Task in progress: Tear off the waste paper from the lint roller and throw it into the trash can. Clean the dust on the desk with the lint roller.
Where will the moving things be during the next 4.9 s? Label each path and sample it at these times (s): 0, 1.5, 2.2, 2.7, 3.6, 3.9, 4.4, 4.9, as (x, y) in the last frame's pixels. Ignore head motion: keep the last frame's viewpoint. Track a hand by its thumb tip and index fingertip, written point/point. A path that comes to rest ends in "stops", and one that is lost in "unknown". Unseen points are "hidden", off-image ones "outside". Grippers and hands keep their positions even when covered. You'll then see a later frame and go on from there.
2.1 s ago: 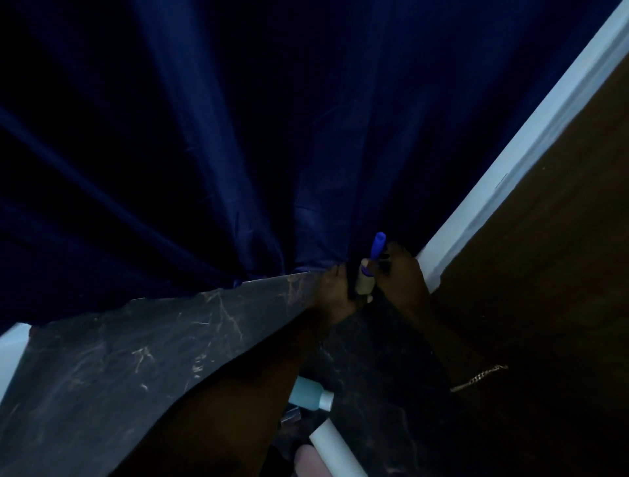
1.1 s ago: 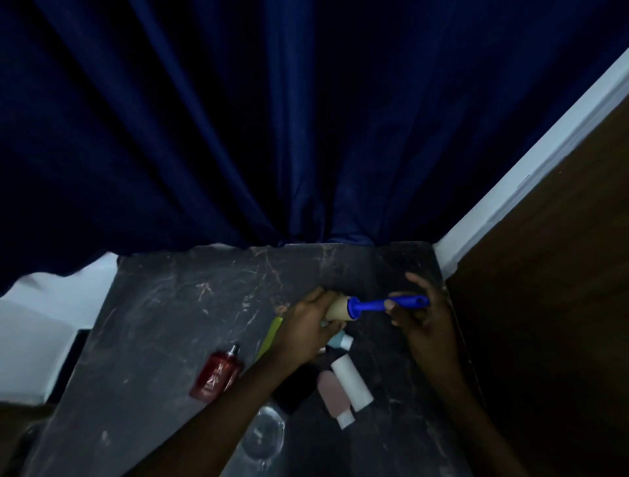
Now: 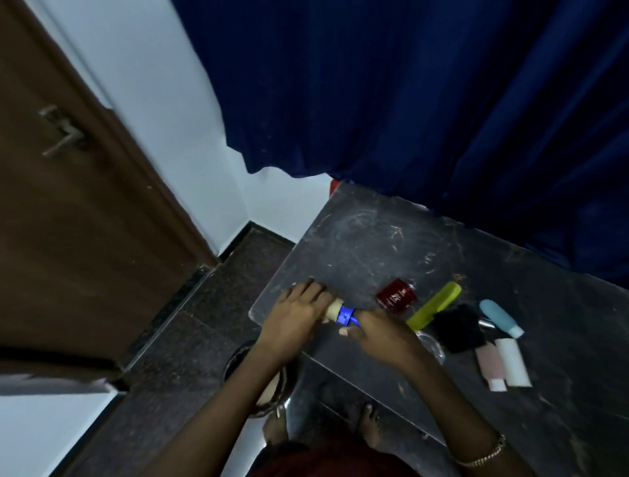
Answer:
blue lint roller handle: (349, 318) (225, 332) (234, 334) (230, 336) (402, 340) (503, 360) (610, 410) (617, 426)
brown used lint paper roll: (331, 309) (199, 367) (230, 365) (230, 365) hidden hidden hidden hidden
white lint paper roll: (512, 362) (512, 362) (512, 362) (512, 362) (512, 362) (512, 362) (512, 362) (528, 377)
left hand: (327, 319)/(334, 297) (200, 358)/(196, 361) (214, 363)/(208, 358) (198, 372)/(184, 348) (358, 347)/(352, 305) (471, 362)/(465, 319) (530, 388)/(537, 364) (550, 389)/(540, 370)
right hand: (341, 329)/(351, 321) (220, 346)/(231, 353) (230, 347)/(241, 347) (229, 354)/(233, 361) (388, 355)/(395, 369) (488, 373)/(491, 381) (582, 416)/(587, 440) (591, 433)/(595, 452)

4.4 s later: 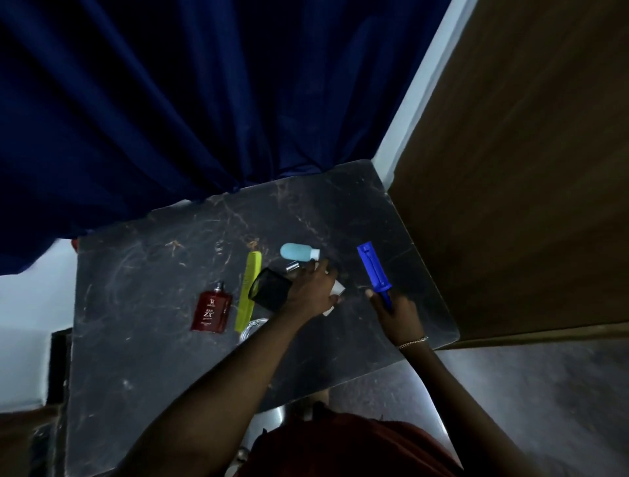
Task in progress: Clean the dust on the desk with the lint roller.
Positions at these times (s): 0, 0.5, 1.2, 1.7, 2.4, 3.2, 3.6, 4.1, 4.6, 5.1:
blue lint roller handle: (377, 275) (390, 279) (358, 277) (338, 274) (329, 272) (337, 246) (356, 209) (353, 205) (319, 217) (368, 197)
white lint paper roll: (335, 288) (341, 283) (317, 252) (307, 257) (305, 269) (316, 229) (348, 192) (346, 189) (307, 204) (363, 182)
left hand: (338, 299)/(334, 274) (350, 285)/(341, 274) (337, 266)/(323, 241) (299, 273)/(310, 243) (296, 284)/(306, 252) (301, 264)/(283, 209) (294, 240)/(265, 197) (273, 238)/(244, 202) (275, 238)/(246, 204) (272, 233)/(243, 199)
right hand: (369, 293)/(379, 309) (383, 296)/(391, 308) (360, 296)/(371, 294) (333, 287)/(344, 281) (328, 276)/(330, 273) (343, 251)/(345, 260) (357, 215)/(363, 216) (353, 212)/(361, 207) (323, 225)/(328, 220) (369, 206)/(375, 203)

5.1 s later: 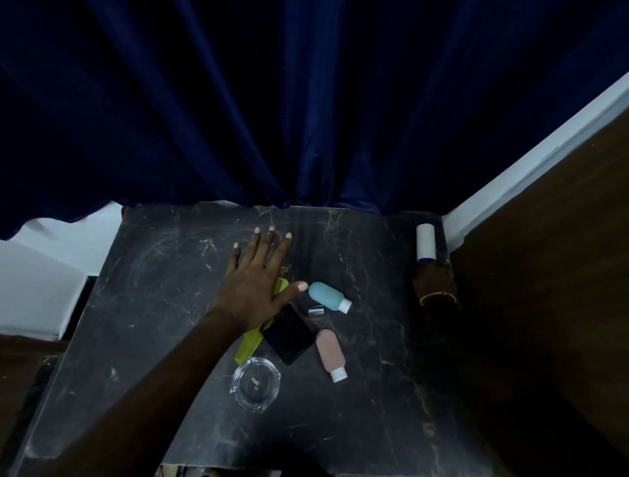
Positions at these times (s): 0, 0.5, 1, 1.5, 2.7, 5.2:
blue lint roller handle: (427, 261) (354, 259) (416, 257) (369, 255) (374, 252) (375, 253)
white lint paper roll: (426, 242) (350, 239) (416, 238) (365, 235) (371, 232) (373, 233)
left hand: (303, 281)/(285, 231) (293, 284)/(273, 235) (291, 281)/(271, 232) (293, 280)/(274, 232) (310, 280)/(289, 234) (292, 294)/(272, 247)
right hand: (424, 273)/(432, 270) (355, 271)/(361, 268) (410, 268)/(419, 271) (367, 265)/(374, 264) (374, 261)/(379, 262) (377, 260)/(382, 265)

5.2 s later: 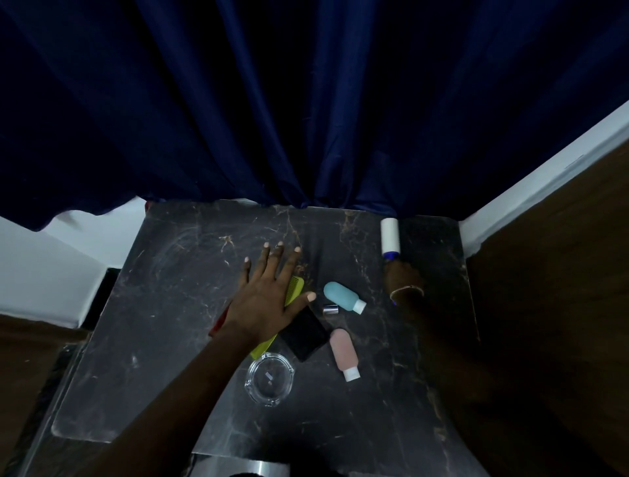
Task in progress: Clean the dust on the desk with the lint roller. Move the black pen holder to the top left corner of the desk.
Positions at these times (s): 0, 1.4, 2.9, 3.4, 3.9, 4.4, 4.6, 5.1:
blue lint roller handle: (391, 256) (394, 254) (420, 211) stops
white lint paper roll: (390, 236) (369, 258) (405, 231) stops
left hand: (310, 291)/(292, 245) (368, 272)/(374, 242) (408, 235)/(401, 212) (389, 235)/(379, 200) (332, 280)/(323, 234) (278, 336)/(274, 327) (285, 336)/(280, 331) (288, 332)/(284, 330)
right hand: (393, 263)/(398, 267) (408, 262)/(406, 248) (419, 214)/(424, 207) (424, 226)/(445, 196) (369, 280)/(398, 243) (287, 350)/(318, 314) (285, 347)/(316, 312) (283, 350)/(312, 309)

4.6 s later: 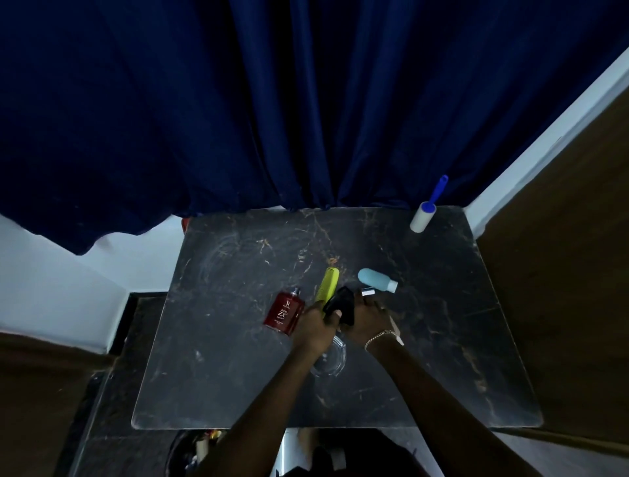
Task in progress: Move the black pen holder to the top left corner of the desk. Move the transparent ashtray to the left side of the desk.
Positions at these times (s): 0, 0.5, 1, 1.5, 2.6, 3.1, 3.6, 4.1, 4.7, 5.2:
black pen holder: (340, 306) (343, 303) (320, 296) (253, 274) (203, 228) stops
left hand: (339, 310)/(332, 309) (342, 306)/(336, 306) (325, 310)/(307, 291) (257, 287)/(236, 263) (205, 240)/(188, 217) (198, 242)/(179, 219) (199, 273)/(180, 245) (293, 312)/(281, 276) (310, 351)/(303, 343) (309, 358)/(310, 354)
right hand: (339, 321)/(359, 291) (341, 320)/(359, 286) (318, 321)/(330, 277) (251, 291)/(264, 257) (201, 238)/(214, 216) (203, 246)/(220, 216) (218, 265)/(235, 229) (292, 298)/(311, 261) (343, 346)/(344, 340) (341, 350)/(340, 349)

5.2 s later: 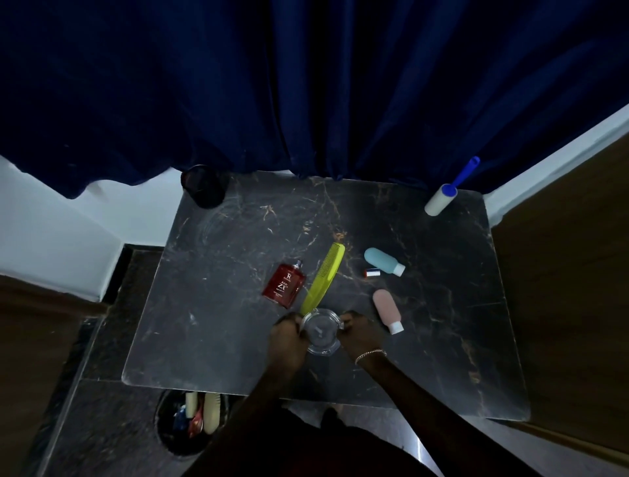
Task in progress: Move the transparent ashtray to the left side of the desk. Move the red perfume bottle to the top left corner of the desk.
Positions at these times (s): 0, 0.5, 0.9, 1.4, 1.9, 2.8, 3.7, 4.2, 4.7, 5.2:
transparent glass ashtray: (321, 331) (276, 297) (222, 263) (197, 240) (197, 238) stops
red perfume bottle: (284, 284) (284, 284) (284, 284) (284, 284) (284, 284) (284, 284) (284, 284) (290, 277) (300, 279) (316, 286)
small silver perfume cap: (371, 272) (371, 272) (371, 272) (371, 272) (371, 272) (371, 272) (371, 272) (371, 272) (369, 272) (358, 263)
left hand: (306, 334)/(307, 330) (249, 301)/(251, 297) (194, 264)/(195, 261) (173, 244)/(175, 241) (173, 241)/(175, 239) (192, 250)/(186, 229) (300, 297)/(276, 267) (304, 293)/(279, 265) (319, 297)/(297, 267) (332, 308)/(315, 264)
right hand: (340, 330)/(338, 328) (286, 294)/(285, 287) (232, 258)/(231, 255) (201, 224)/(205, 235) (207, 229)/(208, 233) (214, 247)/(224, 223) (324, 305)/(339, 282) (363, 292)/(370, 276) (375, 271)/(371, 265) (360, 273)/(357, 260)

